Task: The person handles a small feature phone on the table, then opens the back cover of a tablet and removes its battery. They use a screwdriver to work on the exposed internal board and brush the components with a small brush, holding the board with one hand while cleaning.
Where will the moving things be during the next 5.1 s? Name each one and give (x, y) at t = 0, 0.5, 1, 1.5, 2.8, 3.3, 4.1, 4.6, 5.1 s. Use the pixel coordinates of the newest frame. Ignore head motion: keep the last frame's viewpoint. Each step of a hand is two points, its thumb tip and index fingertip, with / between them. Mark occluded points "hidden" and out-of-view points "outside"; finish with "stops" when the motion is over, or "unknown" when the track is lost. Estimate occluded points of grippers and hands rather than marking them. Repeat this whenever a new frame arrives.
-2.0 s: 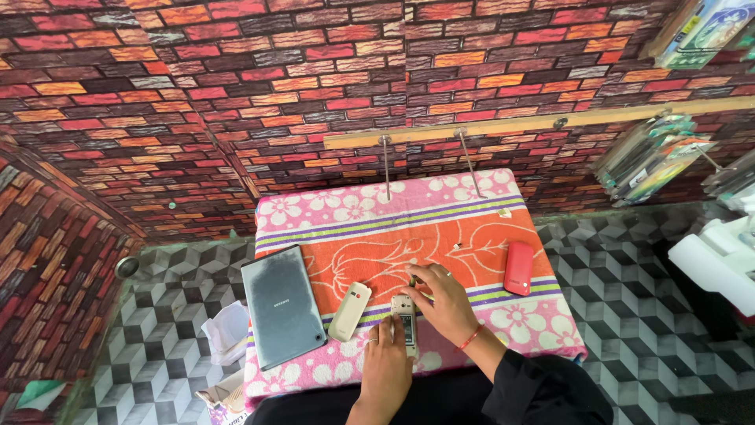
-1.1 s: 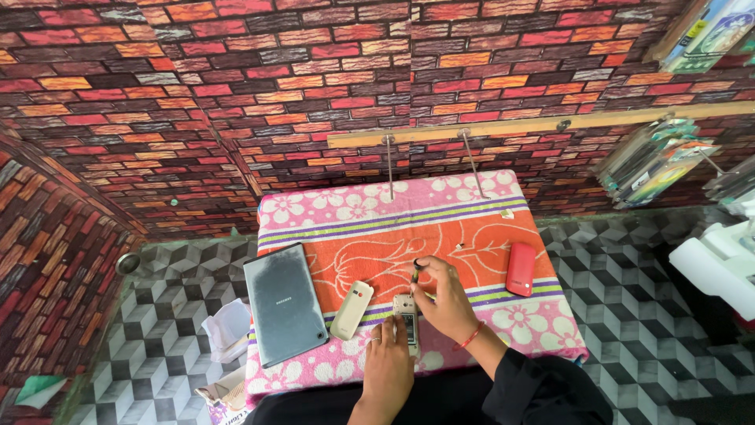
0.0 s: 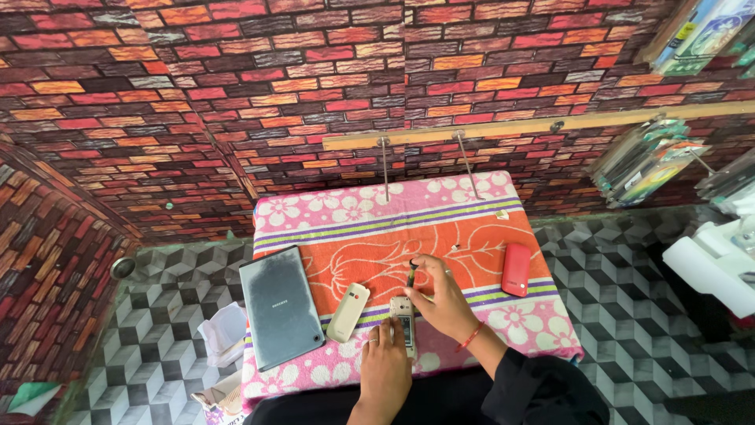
black and yellow screwdriver: (410, 277) (410, 276) (412, 273) (412, 272) (416, 276) (435, 248) stops
yellow toothbrush: hidden hidden hidden hidden hidden (456, 316) (430, 315) (432, 297) (424, 312)
right hand: (409, 288)/(418, 260) (410, 288)/(415, 263) (410, 287)/(417, 260) (408, 285)/(418, 254) (408, 284)/(421, 259) (449, 270)/(456, 248) (440, 321)/(441, 317) (439, 305)/(439, 296) (433, 315)/(432, 309)

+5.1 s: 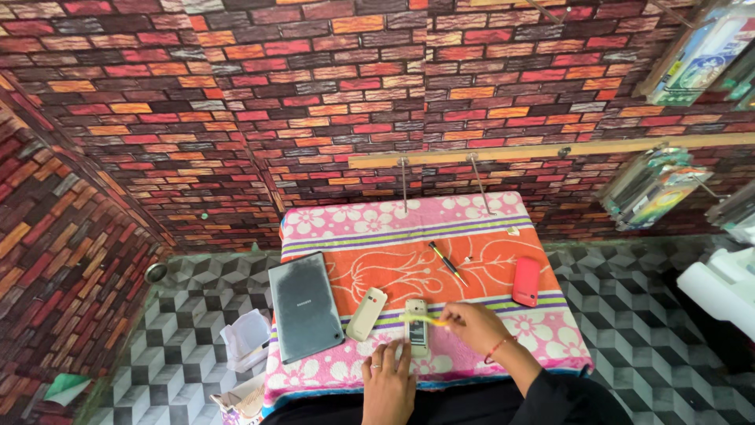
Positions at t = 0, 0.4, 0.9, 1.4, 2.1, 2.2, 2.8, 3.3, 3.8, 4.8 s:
cream phone back cover: (367, 314) (367, 314) (367, 314) (367, 314) (367, 314) (367, 314) (367, 314) (367, 314) (367, 314) (379, 305)
left hand: (420, 376)/(414, 337) outside/(431, 420) outside unknown
right hand: (446, 326)/(445, 321) (449, 320)/(445, 311) (453, 318)/(443, 313) (457, 314)/(445, 308) (454, 320)/(440, 315) (452, 321)/(439, 314) (453, 332)/(442, 322) (447, 328)/(435, 317) (460, 343)/(450, 335) (443, 317)/(437, 308)

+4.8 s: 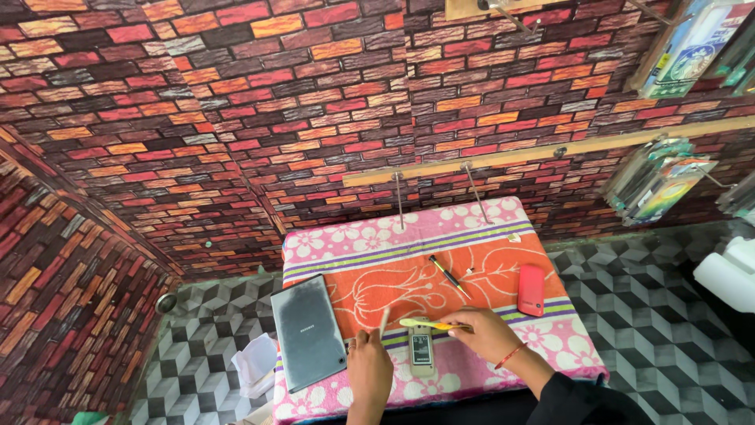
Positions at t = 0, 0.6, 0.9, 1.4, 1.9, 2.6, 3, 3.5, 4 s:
cream phone back cover: (382, 325) (396, 324) (395, 323) (393, 321) (386, 325) (398, 327) (390, 327) (380, 322) (386, 312)
yellow toothbrush: (440, 326) (437, 310) (430, 326) (437, 310) (431, 325) (438, 313) (447, 316) (449, 340) (477, 343)
left hand: (380, 342)/(372, 317) (388, 348)/(391, 316) (387, 343)/(390, 313) (393, 328)/(395, 310) (397, 341)/(378, 305) (398, 349)/(379, 299) (391, 349)/(368, 301) (388, 335)/(367, 309) (387, 325)/(382, 314)
right hand: (450, 330)/(443, 321) (446, 320)/(439, 307) (439, 330)/(430, 317) (446, 318)/(440, 303) (440, 334)/(430, 321) (450, 320)/(440, 309) (459, 323)/(451, 313) (465, 344)/(456, 336) (489, 347)/(483, 341)

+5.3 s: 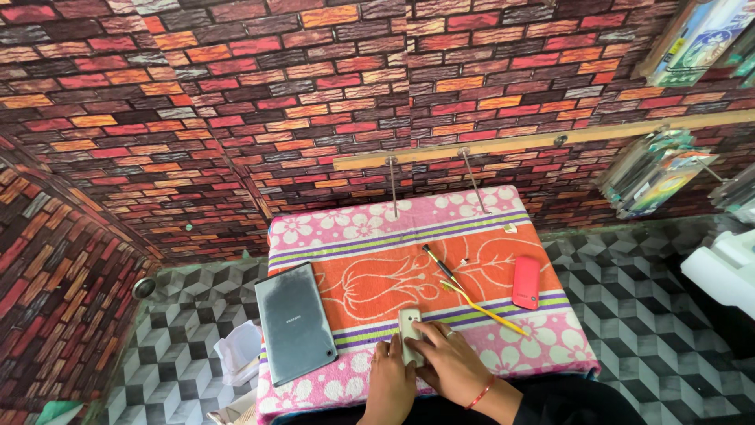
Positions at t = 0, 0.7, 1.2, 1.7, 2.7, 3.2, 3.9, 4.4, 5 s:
cream feature phone: (412, 336) (415, 334) (418, 339) (417, 334) (415, 337) (487, 255) (501, 247) stops
tablet body: (296, 323) (296, 323) (296, 323) (296, 323) (296, 323) (294, 320) (336, 328) (390, 348) (407, 339)
grey tablet back cover: (296, 323) (296, 323) (296, 323) (296, 323) (296, 323) (294, 320) (337, 327) (391, 346) (406, 336)
left hand: (412, 364)/(396, 330) (396, 347)/(405, 328) (409, 349)/(410, 337) (392, 335)/(386, 317) (406, 346)/(404, 337) (339, 351)/(315, 323) (361, 371)/(340, 326) (360, 389)/(344, 332) (374, 333)/(362, 311)
right hand: (421, 373)/(409, 342) (437, 338)/(424, 324) (435, 346)/(425, 333) (435, 320)/(429, 307) (435, 340)/(427, 333) (484, 257)/(486, 254) (483, 259)/(505, 235) (412, 338)/(407, 294) (434, 359)/(439, 321)

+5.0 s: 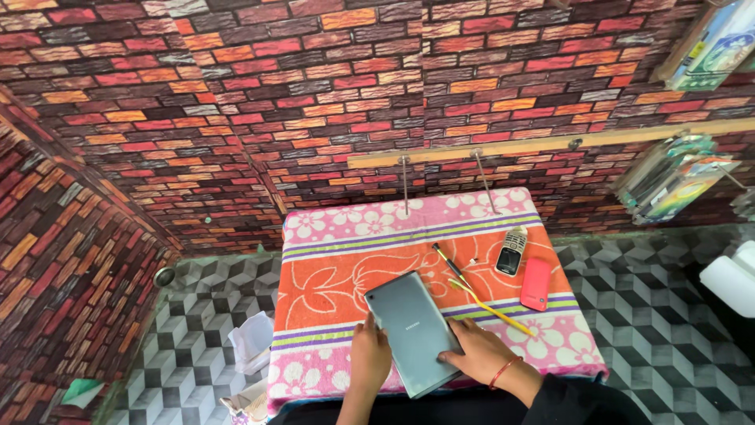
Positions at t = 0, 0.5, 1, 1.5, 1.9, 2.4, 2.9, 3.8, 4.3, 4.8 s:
yellow toothbrush: (491, 311) (491, 311) (491, 311) (491, 311) (491, 311) (478, 298) (481, 309) (483, 311) stops
grey tablet back cover: (414, 332) (420, 329) (418, 330) (422, 329) (428, 326) (369, 299) (301, 320) (313, 325) stops
left hand: (383, 329)/(371, 307) (386, 324)/(388, 317) (392, 337)/(390, 329) (401, 336)/(396, 322) (409, 333)/(407, 315) (347, 315)/(350, 300) (325, 331)/(314, 302) (423, 330)/(405, 298) (437, 362)/(407, 311) (433, 329)/(416, 307)
right hand: (441, 357)/(447, 320) (441, 366)/(450, 324) (439, 366)/(447, 324) (441, 336)/(450, 324) (439, 328)/(450, 324) (469, 302)/(476, 302) (487, 319)/(494, 311) (487, 323)/(494, 313) (447, 340)/(450, 326) (441, 342)/(443, 331)

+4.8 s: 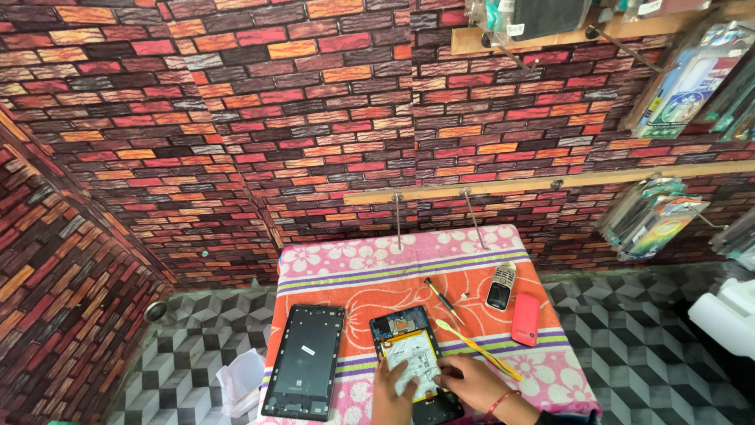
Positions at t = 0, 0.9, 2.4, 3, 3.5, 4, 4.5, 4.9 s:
yellow toothbrush: (480, 351) (480, 351) (480, 351) (469, 341) (468, 340) (468, 343) (470, 356) (478, 370)
white tablet battery with yellow edges: (413, 365) (414, 367) (416, 360) (310, 352) (307, 347) stops
left hand: (425, 365)/(409, 342) (378, 348)/(390, 346) (422, 368)/(421, 355) (322, 355)/(332, 348) (326, 359)/(333, 352) (387, 360)/(394, 352) (408, 358)/(417, 353) (458, 398)/(451, 382)
right hand: (434, 379)/(435, 368) (441, 369)/(437, 373) (444, 358)/(442, 364) (478, 352)/(481, 341) (475, 353)/(482, 343) (473, 354)/(481, 344) (481, 370)/(485, 363) (472, 343)/(471, 327)

